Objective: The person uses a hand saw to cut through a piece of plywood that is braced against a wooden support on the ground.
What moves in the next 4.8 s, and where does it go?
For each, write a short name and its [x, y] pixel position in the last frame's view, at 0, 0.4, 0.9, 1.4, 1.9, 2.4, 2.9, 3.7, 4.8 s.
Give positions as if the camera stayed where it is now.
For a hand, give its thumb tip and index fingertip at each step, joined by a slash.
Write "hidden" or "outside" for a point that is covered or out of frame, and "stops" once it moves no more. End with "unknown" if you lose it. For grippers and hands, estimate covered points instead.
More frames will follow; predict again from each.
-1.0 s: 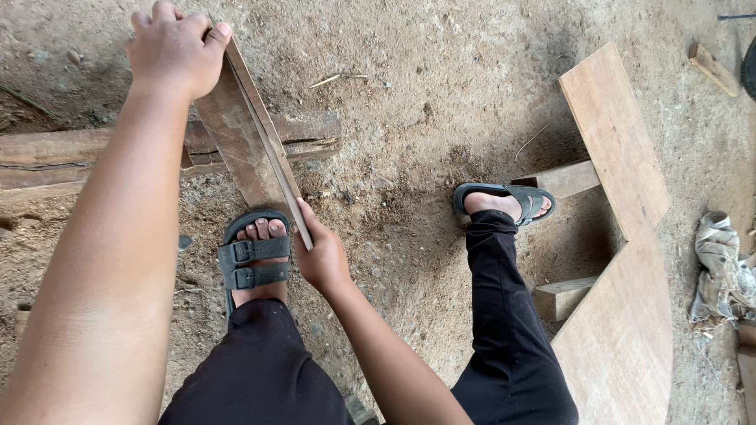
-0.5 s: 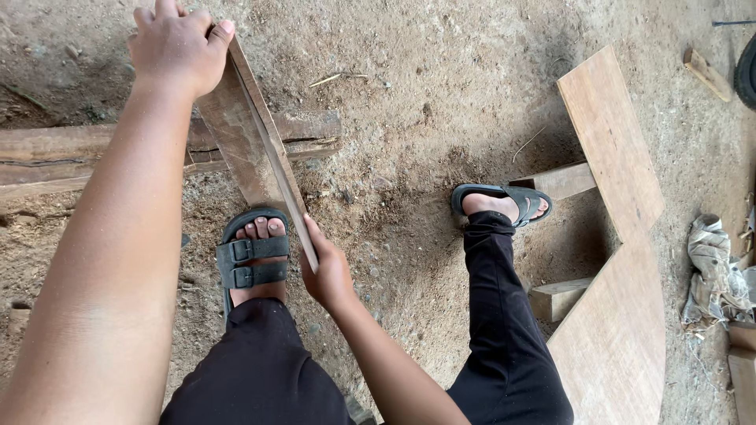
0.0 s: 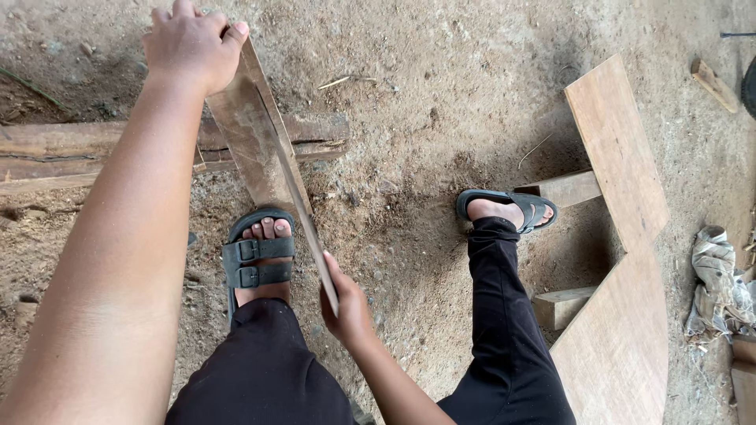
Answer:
hand saw with wooden handle: [300, 207] [302, 206] [286, 177] [284, 163] [299, 200] [311, 233] [303, 204] [308, 210] [301, 203]
right hand: [324, 284]/[326, 249] [322, 283]/[330, 246] [314, 253]/[316, 217] [312, 242]/[314, 205] [336, 256]/[324, 243] [338, 305]/[338, 275] [331, 268]/[332, 243] [334, 276]/[332, 250] [324, 277]/[326, 244]

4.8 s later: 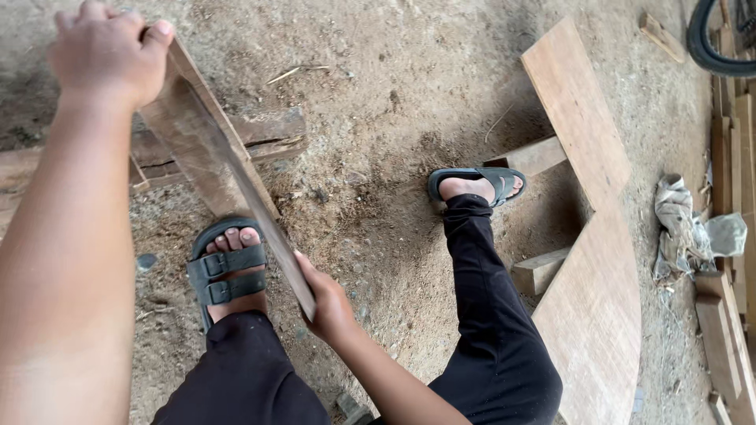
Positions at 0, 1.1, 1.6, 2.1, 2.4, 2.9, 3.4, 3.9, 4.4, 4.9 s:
hand saw with wooden handle: [257, 209] hidden hidden [281, 208] [226, 157] [233, 164] [244, 187] [269, 220] [274, 228] [254, 196]
right hand: [294, 280]/[291, 247] [297, 241]/[284, 259] unknown

